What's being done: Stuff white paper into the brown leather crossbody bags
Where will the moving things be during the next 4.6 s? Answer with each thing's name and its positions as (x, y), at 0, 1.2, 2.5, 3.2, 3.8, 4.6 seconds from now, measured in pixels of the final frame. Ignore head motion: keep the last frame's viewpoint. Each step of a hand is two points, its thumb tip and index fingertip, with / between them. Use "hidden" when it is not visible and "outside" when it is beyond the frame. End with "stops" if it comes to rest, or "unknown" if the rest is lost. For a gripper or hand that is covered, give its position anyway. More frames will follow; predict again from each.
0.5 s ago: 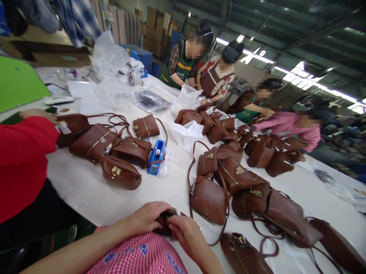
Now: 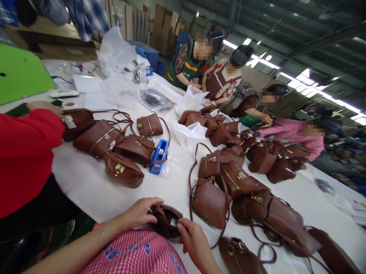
brown leather crossbody bag: (167, 221) (170, 221) (172, 220) (177, 226) (182, 220) (186, 231)
left hand: (158, 222)/(166, 205) (157, 228)/(153, 230) (160, 221)/(164, 222) (166, 220)/(169, 221) (171, 223)/(179, 230) (175, 239)/(185, 252)
right hand: (177, 224)/(174, 234) (168, 232)/(170, 236) (170, 222)/(170, 220) (173, 232)/(164, 238) (173, 233)/(171, 230) (203, 245)/(197, 234)

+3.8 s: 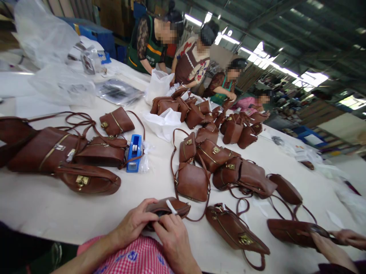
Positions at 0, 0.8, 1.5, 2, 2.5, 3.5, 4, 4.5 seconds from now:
brown leather crossbody bag: (162, 212) (168, 220) (172, 217) (164, 212) (167, 211) (162, 216) stops
left hand: (151, 219)/(160, 222) (156, 233)/(168, 241) (170, 214)/(169, 214) (152, 215)/(150, 217) unknown
right hand: (154, 227)/(152, 225) (185, 227)/(178, 220) (180, 218)/(178, 215) (179, 216)/(179, 213) (185, 211)/(182, 199) (175, 221)/(172, 206) (164, 219)/(159, 211) (162, 218)/(157, 213)

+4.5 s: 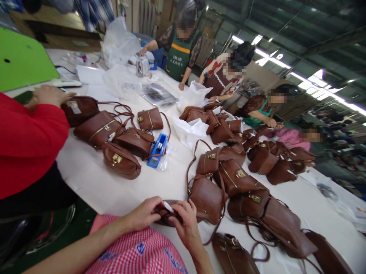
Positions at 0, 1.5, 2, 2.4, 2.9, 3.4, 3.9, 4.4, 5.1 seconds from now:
brown leather crossbody bag: (171, 214) (182, 215) (180, 216) (177, 217) (178, 215) (184, 214) (190, 215) stops
left hand: (157, 220)/(163, 212) (169, 222)/(169, 227) (171, 215)/(171, 218) (165, 225)/(171, 211) (170, 219)/(173, 210) (174, 218)/(176, 216) (178, 220)/(179, 220) (177, 215)/(176, 214) (178, 215)/(179, 212)
right hand: (172, 217)/(169, 210) (179, 226)/(175, 227) (174, 223)/(168, 209) (174, 220)/(171, 213) (175, 221)/(177, 217) (182, 221)/(178, 218) (188, 225)/(179, 221) (184, 220)/(178, 226) (184, 218)/(181, 223)

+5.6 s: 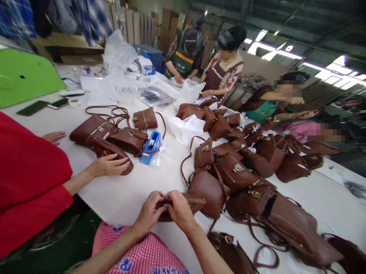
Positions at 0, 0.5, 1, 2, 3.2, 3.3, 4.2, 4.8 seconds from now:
brown leather crossbody bag: (173, 207) (171, 210) (171, 209) (176, 209) (183, 209) (184, 209) (178, 208) (182, 208)
left hand: (163, 207)/(165, 204) (162, 203)/(165, 203) (162, 199)/(164, 198) (165, 202)/(168, 201) (167, 207)/(172, 208) (166, 207)/(170, 209) (165, 204)/(167, 203) (169, 194)/(164, 201)
right hand: (169, 204)/(165, 201) (171, 211)/(169, 200) (171, 205)/(171, 200) (184, 212)/(187, 212) (174, 206)/(173, 214) (173, 208)/(172, 217) (171, 206)/(170, 202) (178, 202)/(178, 205)

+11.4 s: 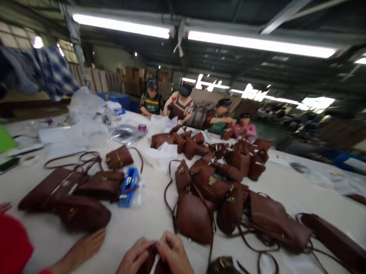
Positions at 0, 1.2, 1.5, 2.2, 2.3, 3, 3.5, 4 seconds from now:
brown leather crossbody bag: (156, 263) outside outside (159, 273) (158, 271) outside outside outside
left hand: (151, 254)/(155, 248) (148, 272)/(149, 269) (144, 270)/(149, 270) outside (142, 270)/(143, 273) (141, 260)/(139, 259) outside outside
right hand: (154, 251)/(153, 257) outside/(155, 272) (161, 271)/(156, 267) outside outside outside/(147, 264) outside/(151, 271) outside/(154, 271)

